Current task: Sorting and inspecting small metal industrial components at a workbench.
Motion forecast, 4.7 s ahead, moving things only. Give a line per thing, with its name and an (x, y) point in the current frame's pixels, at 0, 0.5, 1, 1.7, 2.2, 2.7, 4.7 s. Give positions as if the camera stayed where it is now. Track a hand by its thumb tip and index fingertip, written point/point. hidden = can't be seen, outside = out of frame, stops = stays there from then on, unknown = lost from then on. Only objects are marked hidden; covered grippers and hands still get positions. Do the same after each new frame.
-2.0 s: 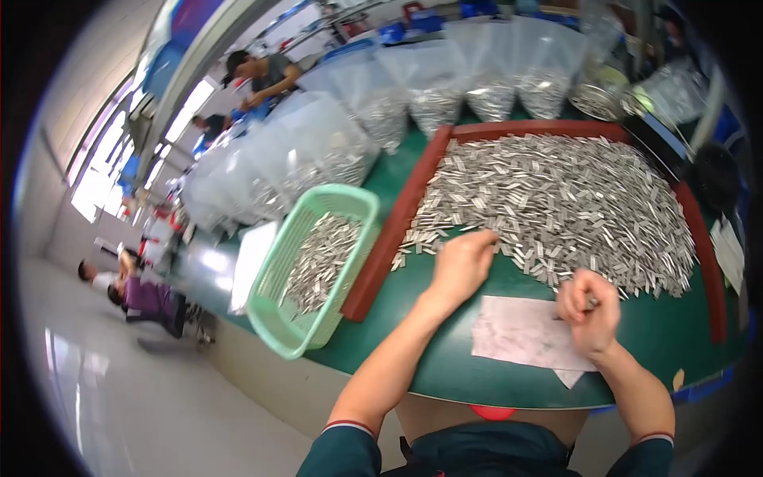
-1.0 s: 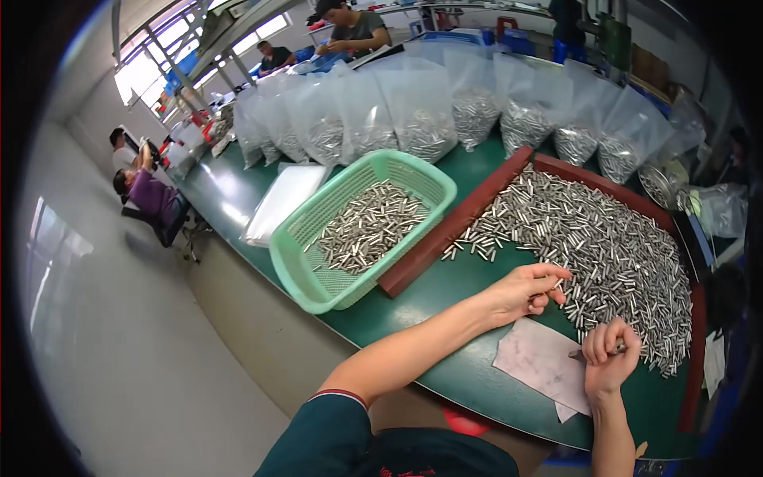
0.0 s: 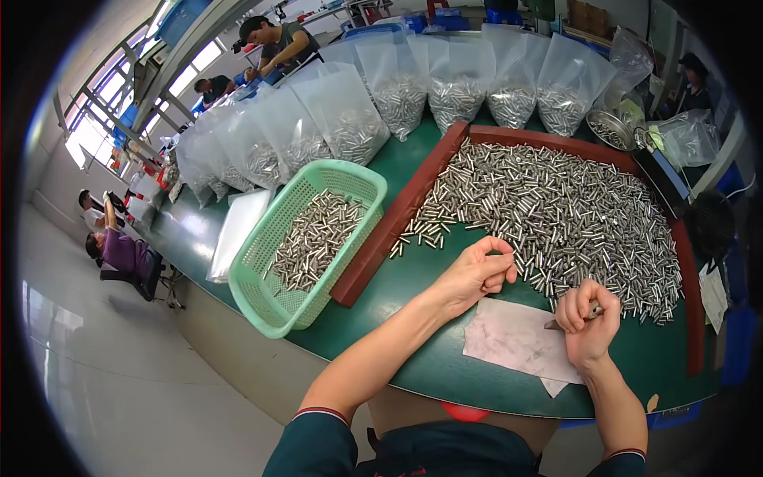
left hand: (509, 257)/(507, 253) (501, 254)/(507, 253) (475, 230)/(478, 252) (504, 264)/(502, 265) (503, 259)/(506, 265) (502, 258)/(509, 266) (498, 256)/(504, 259)

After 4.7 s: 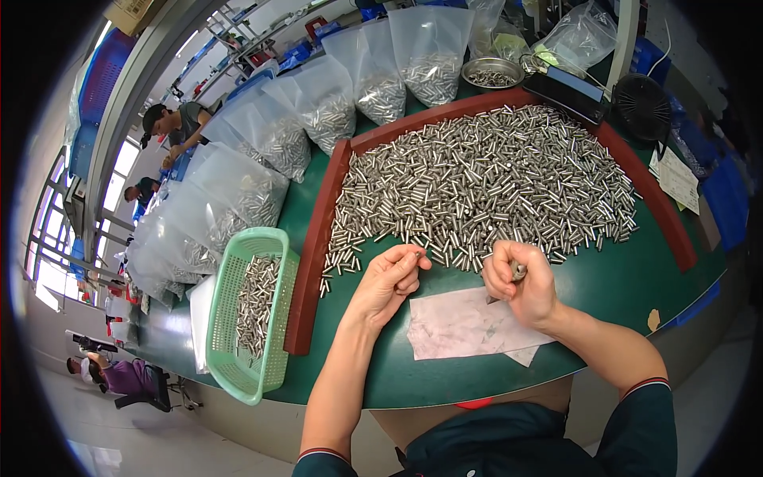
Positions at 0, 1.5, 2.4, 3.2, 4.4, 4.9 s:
small steel pin: (421, 253) (476, 309) stops
left hand: (410, 255)/(419, 255) (369, 257)/(361, 264) (342, 240)/(367, 259) (171, 411)/(188, 378) (464, 316)/(465, 302) (466, 310)/(466, 306)
right hand: (508, 246)/(509, 278) (503, 247)/(506, 281) (508, 248)/(510, 278) (519, 231)/(520, 265) (512, 242)/(506, 290) (524, 231)/(517, 279)

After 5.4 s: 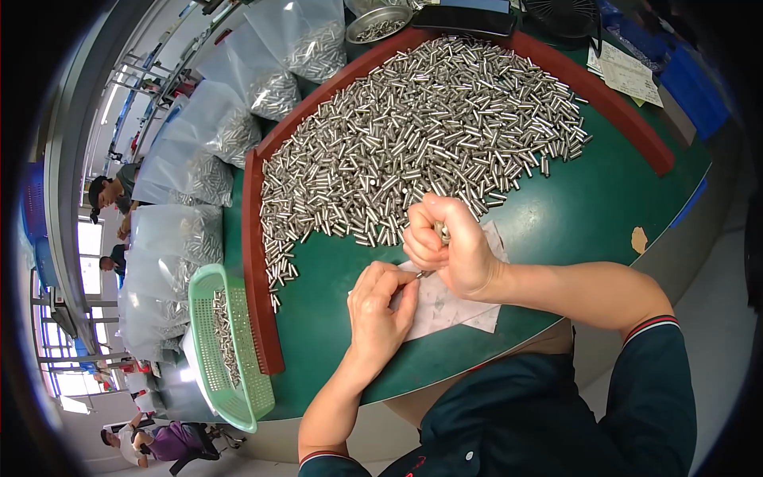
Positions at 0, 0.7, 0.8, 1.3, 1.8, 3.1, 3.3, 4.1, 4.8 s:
metal hand deburring tool: (440, 235) (442, 250) (439, 254) (448, 242) hidden (441, 239) (439, 246) (441, 239) (443, 233)
small steel pin: hidden hidden hidden (388, 269) (388, 263) (419, 278) (419, 280) (413, 273) (355, 256)
right hand: (424, 195)/(439, 245) (420, 220)/(437, 260) (419, 226)/(437, 263) (431, 212)/(445, 252) unknown

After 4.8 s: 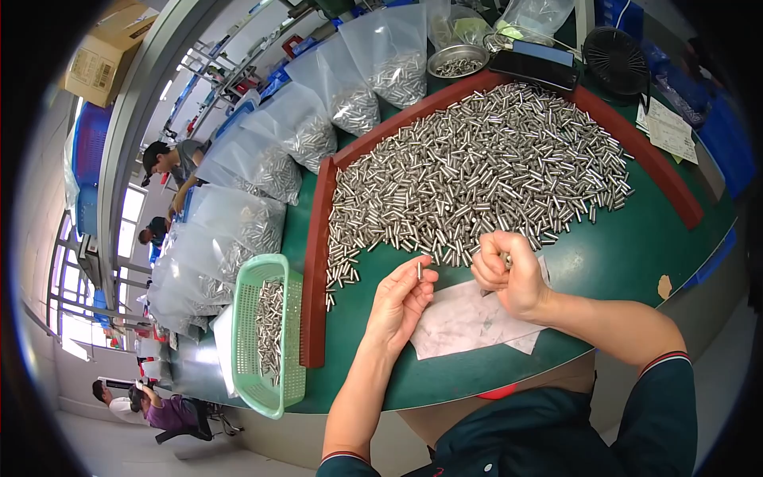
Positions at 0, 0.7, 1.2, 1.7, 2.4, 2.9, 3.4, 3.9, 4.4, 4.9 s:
small steel pin: hidden hidden hidden (414, 265) (466, 300) (466, 300) (467, 302) (445, 289) (424, 277) hidden
left hand: (407, 268)/(421, 260) (429, 272)/(423, 270) (414, 270)/(411, 270) (406, 263)/(415, 263) (460, 306)/(454, 307) (460, 307)/(453, 307) (461, 307)/(454, 308) (460, 304)/(451, 306) (414, 275)/(428, 270) (364, 262)/(379, 281)

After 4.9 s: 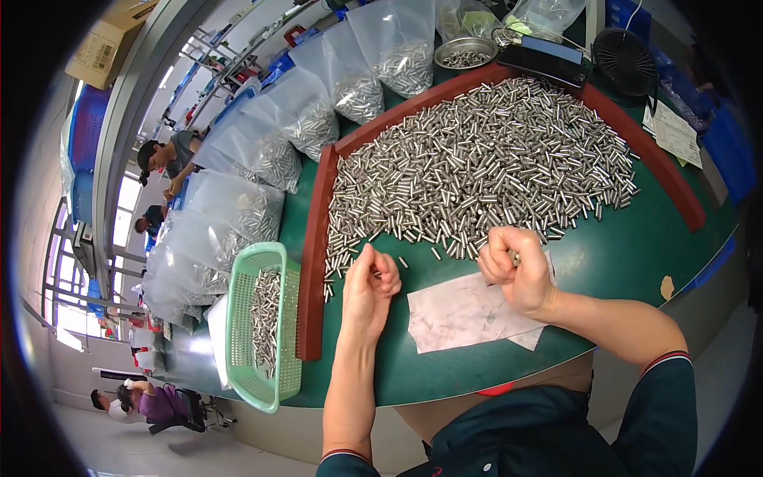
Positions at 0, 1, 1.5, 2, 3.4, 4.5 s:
small steel pin: hidden (434, 268) (419, 264) (411, 264) hidden hidden
small steel pin: hidden hidden hidden hidden (424, 262) (468, 292)
left hand: (367, 250)/(381, 270) (424, 272)/(432, 266) (409, 261)/(425, 256) (399, 257)/(417, 252) (418, 262)/(426, 261) (461, 297)/(453, 297)

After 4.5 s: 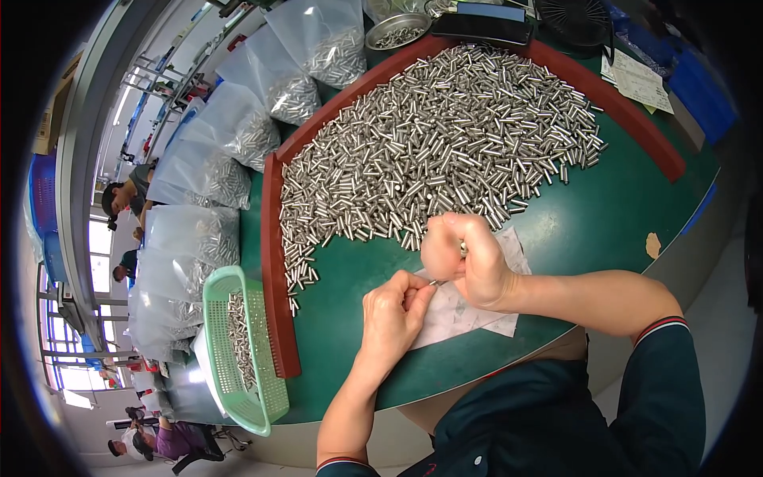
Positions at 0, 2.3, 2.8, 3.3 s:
left hand: (426, 290)/(417, 291) (320, 256)/(343, 263) (362, 236)/(351, 247) (372, 255)/(351, 260)

